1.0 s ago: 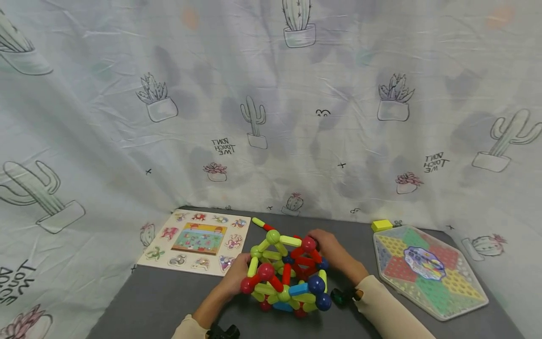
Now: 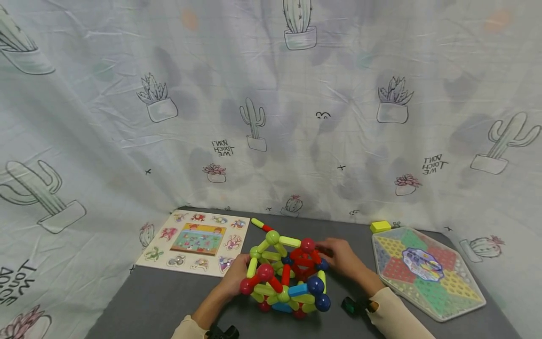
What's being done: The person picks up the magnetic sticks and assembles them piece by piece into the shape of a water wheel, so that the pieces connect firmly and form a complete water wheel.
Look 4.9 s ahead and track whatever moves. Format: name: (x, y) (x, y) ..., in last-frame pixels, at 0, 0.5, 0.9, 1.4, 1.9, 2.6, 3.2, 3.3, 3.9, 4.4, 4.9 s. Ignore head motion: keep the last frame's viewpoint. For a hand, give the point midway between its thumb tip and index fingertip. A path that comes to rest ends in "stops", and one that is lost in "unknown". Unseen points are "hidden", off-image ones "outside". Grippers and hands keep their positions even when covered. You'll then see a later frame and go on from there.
red magnetic stick: hidden (342, 266) (336, 280) (324, 289) (316, 292) stops
red magnetic stick: hidden hidden hidden hidden hidden hidden hidden hidden hidden (320, 247) (331, 250)
right hand: (314, 253) (338, 264) (333, 278) (324, 289) (313, 293) (333, 247) (308, 248) (307, 249) (312, 256) (317, 252) (330, 247)

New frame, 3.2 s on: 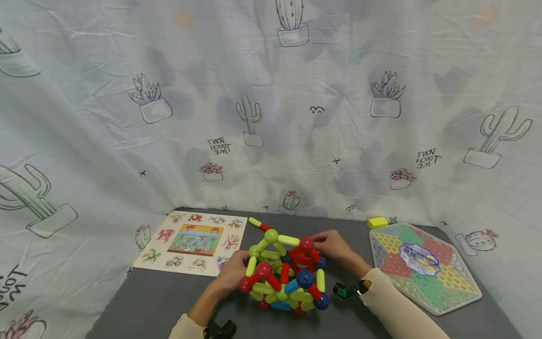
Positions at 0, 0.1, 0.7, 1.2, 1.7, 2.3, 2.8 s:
red magnetic stick: hidden hidden hidden (317, 244) (328, 246) (310, 261) hidden
right hand: (306, 246) (304, 247) (309, 253) (314, 249) (326, 243) (309, 258) unknown

